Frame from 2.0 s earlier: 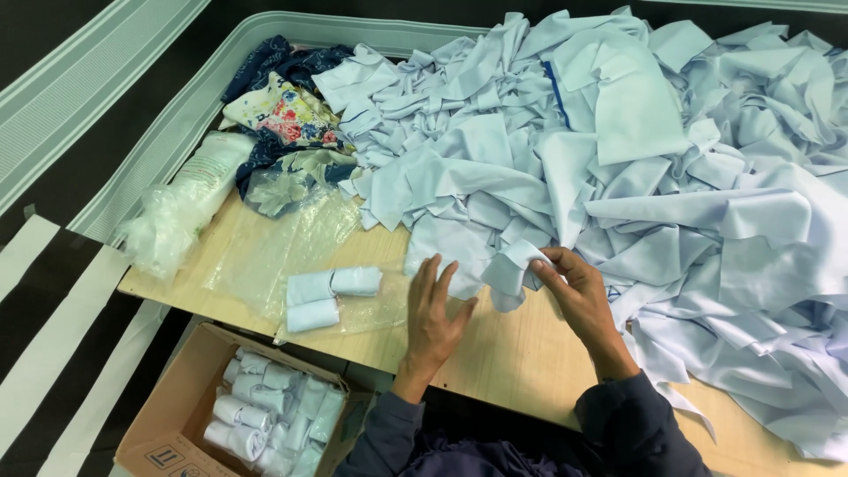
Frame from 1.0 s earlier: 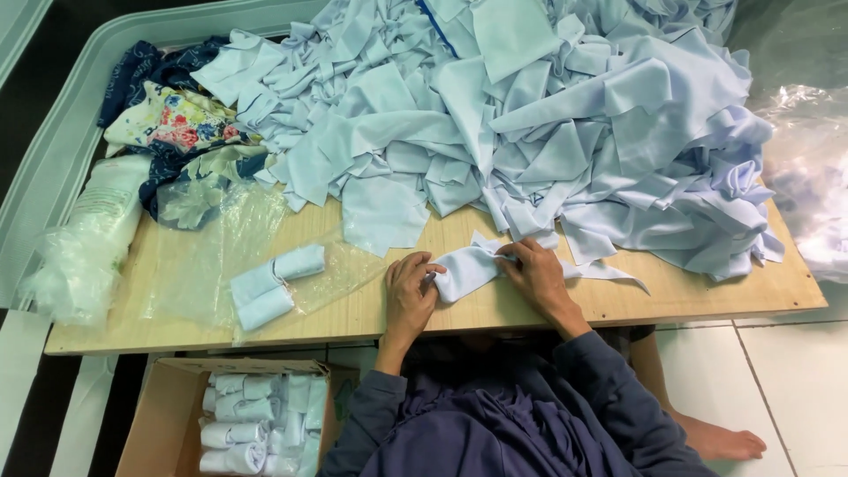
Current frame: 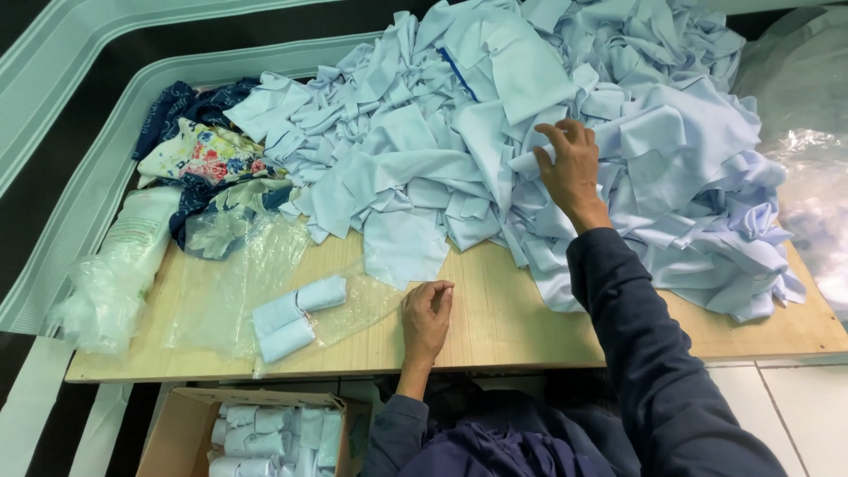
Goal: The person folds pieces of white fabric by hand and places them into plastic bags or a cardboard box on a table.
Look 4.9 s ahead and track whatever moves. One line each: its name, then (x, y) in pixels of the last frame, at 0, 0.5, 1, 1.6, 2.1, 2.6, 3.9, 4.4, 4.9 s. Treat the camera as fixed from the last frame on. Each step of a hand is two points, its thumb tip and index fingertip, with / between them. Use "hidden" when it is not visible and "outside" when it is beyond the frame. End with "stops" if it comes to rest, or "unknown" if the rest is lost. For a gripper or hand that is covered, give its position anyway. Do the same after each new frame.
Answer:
long white fabric piece: (427, 170) (447, 166) (547, 129) (568, 117) stops
wide white fabric panel: hidden hidden hidden (409, 136) (489, 270) (521, 296) (490, 312) (499, 314) (496, 322)
left hand: (449, 288)/(451, 286) (447, 289)/(449, 287) (445, 283)/(447, 282) (441, 283)/(443, 281) (433, 279)/(431, 272) (459, 270)/(456, 263) (446, 349)/(448, 343) (462, 308)/(462, 293) (464, 315)/(457, 309)
right hand: (540, 148)/(538, 130) (513, 134)/(497, 126) (588, 40)/(574, 28) (452, 141)/(457, 136) (570, 332)/(566, 331) (585, 317)/(565, 304) (546, 163)/(526, 152) (551, 265)/(542, 247) (516, 316)/(516, 304)

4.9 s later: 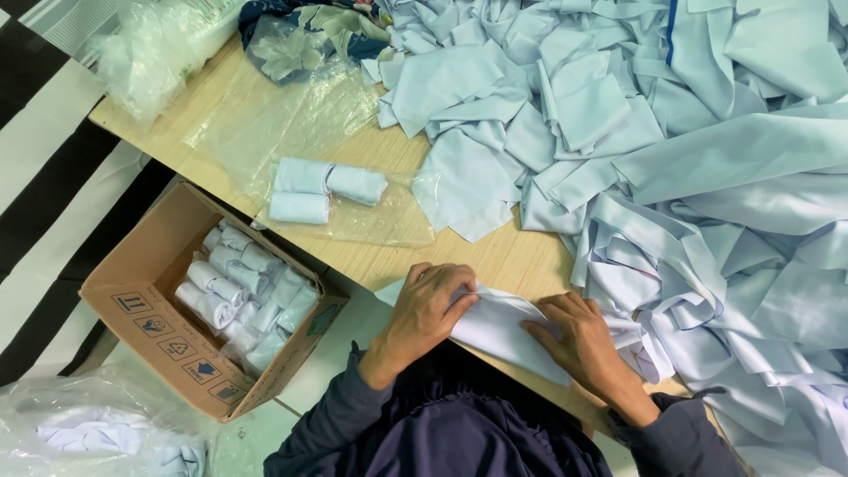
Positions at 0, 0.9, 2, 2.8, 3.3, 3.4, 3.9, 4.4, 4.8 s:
wide white fabric panel: (504, 325) (497, 321) (526, 298) (556, 250) stops
white fabric piece with dark line: hidden (580, 186) (578, 177) (553, 277) (596, 265) (625, 269) (536, 318) (512, 309) (519, 302)
left hand: (477, 297)/(474, 287) (464, 302)/(474, 294) (459, 255)/(468, 249) (508, 286)/(505, 296) (510, 236)/(523, 224) (509, 226)/(528, 218) (422, 276)/(442, 275) (393, 266)/(413, 257) (417, 256)/(425, 246)
right hand: (527, 326)/(535, 315) (520, 315)/(525, 284) (585, 188)/(581, 172) (613, 270)/(607, 267) (613, 265)/(620, 239) (638, 271)/(656, 249) (483, 384)/(470, 365) (591, 283)/(598, 262) (625, 291)/(628, 275)

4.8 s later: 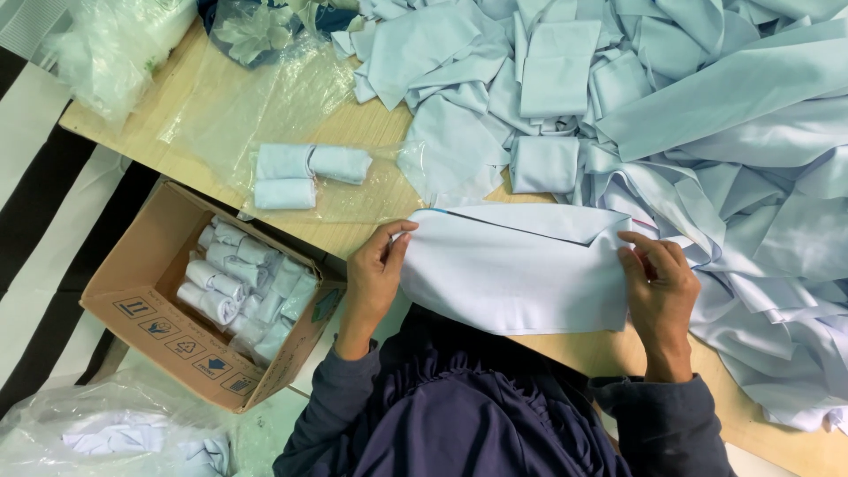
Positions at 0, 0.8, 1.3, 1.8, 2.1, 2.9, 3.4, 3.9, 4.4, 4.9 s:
white fabric piece with dark line: (510, 274) (513, 270) (521, 280) (519, 263) (517, 260) (524, 267) (529, 281) (531, 284) (532, 280) (513, 278)
left hand: (407, 238)/(414, 228) (420, 307)/(431, 298) (415, 339)/(431, 317) (413, 291)/(412, 288) (415, 265)/(411, 250) (411, 235)/(422, 228) (394, 271)/(418, 259) (396, 270)/(417, 271) (521, 295)/(544, 287) (563, 309)/(573, 291)
right hand: (623, 251)/(624, 235) (604, 337)/(592, 319) (624, 356)/(611, 327) (622, 307)/(627, 299) (611, 291)/(621, 263) (623, 266)/(629, 259) (638, 316)/(638, 306) (639, 307)/(632, 299) (610, 293)/(624, 276) (608, 300)/(622, 293)

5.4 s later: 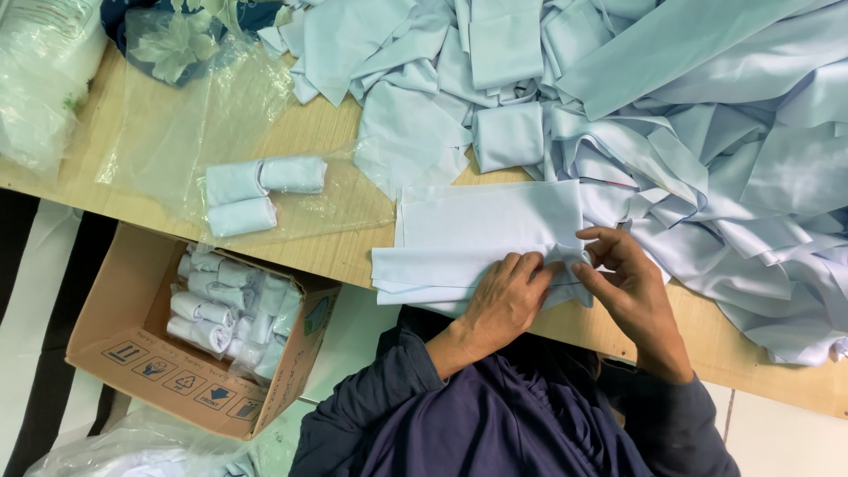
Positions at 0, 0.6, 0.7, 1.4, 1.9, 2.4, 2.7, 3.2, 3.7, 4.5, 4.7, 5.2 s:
white fabric piece with dark line: (470, 272) (464, 270) (464, 270) (456, 269) (443, 271) (440, 272) (442, 255) (459, 269) stops
left hand: (547, 285)/(554, 272) (520, 282)/(533, 264) (521, 286)/(529, 267) (521, 267)/(521, 246) (505, 273)/(508, 235) (500, 290)/(503, 243) (490, 293)/(507, 267) (489, 353)/(482, 319) (458, 318)/(454, 293) (450, 310)/(443, 286) (448, 298)/(436, 273) (423, 273)/(425, 258)
right hand: (579, 267)/(585, 236) (562, 259)/(556, 224) (567, 264)/(566, 246) (528, 295)/(535, 266) (524, 272)/(513, 267) (512, 271)/(506, 262) (532, 287)/(512, 273) (512, 331)/(494, 317) (488, 302)/(479, 285) (477, 303)/(470, 277) (475, 293)/(471, 267) (479, 307)/(471, 293)

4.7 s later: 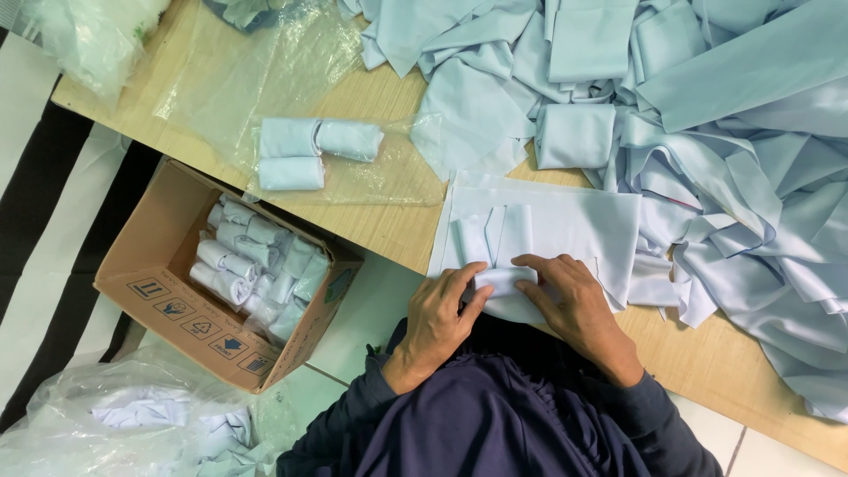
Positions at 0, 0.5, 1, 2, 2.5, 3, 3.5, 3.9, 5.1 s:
white fabric piece with dark line: (500, 261) (502, 263) (504, 264) (511, 266) (505, 269) (502, 252) (512, 238) (501, 239) (472, 168)
left hand: (491, 287)/(484, 260) (468, 259)/(473, 243) (478, 239)/(472, 213) (501, 241)/(504, 232) (509, 248)/(505, 239) (514, 223)/(499, 239) (518, 210)/(511, 222) (474, 262)/(470, 231) (447, 187)/(420, 175)
right hand: (519, 288)/(519, 260) (521, 301)/(515, 286) (521, 300)/(517, 286) (521, 290)/(521, 269) (506, 295)/(515, 261) (516, 261)/(509, 244) (500, 264)/(515, 235) (503, 253)/(514, 235) (487, 158)/(496, 147)

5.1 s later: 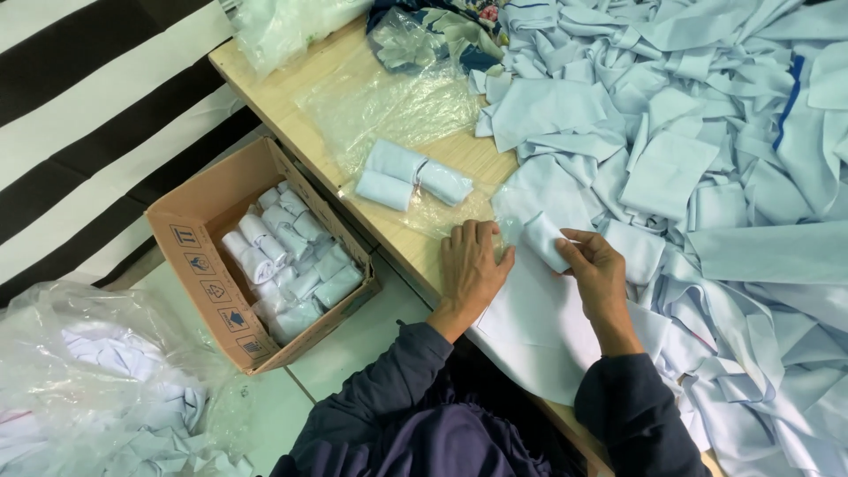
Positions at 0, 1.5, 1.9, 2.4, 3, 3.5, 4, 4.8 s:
white fabric piece with dark line: (547, 242) (464, 244) (465, 248) (460, 260) (370, 268) (286, 280) (301, 295) hidden
clear plastic bag of fabric rolls: (413, 182) (413, 182) (434, 234) (440, 245) (358, 262) (259, 275) (274, 276) (289, 289)
left hand: (510, 251)/(494, 232) (498, 332)/(492, 329) (457, 311)/(441, 313) (447, 321)/(436, 320) (344, 315)/(343, 338) (283, 317)/(269, 345) (299, 328)/(288, 331) (483, 278)/(470, 265)
right hand: (557, 240)/(563, 235) (523, 309)/(518, 320) (498, 268)/(509, 256) (506, 279)/(503, 278) (417, 272)/(420, 279) (327, 286)/(310, 284) (333, 310)/(319, 308) (576, 322)/(577, 304)

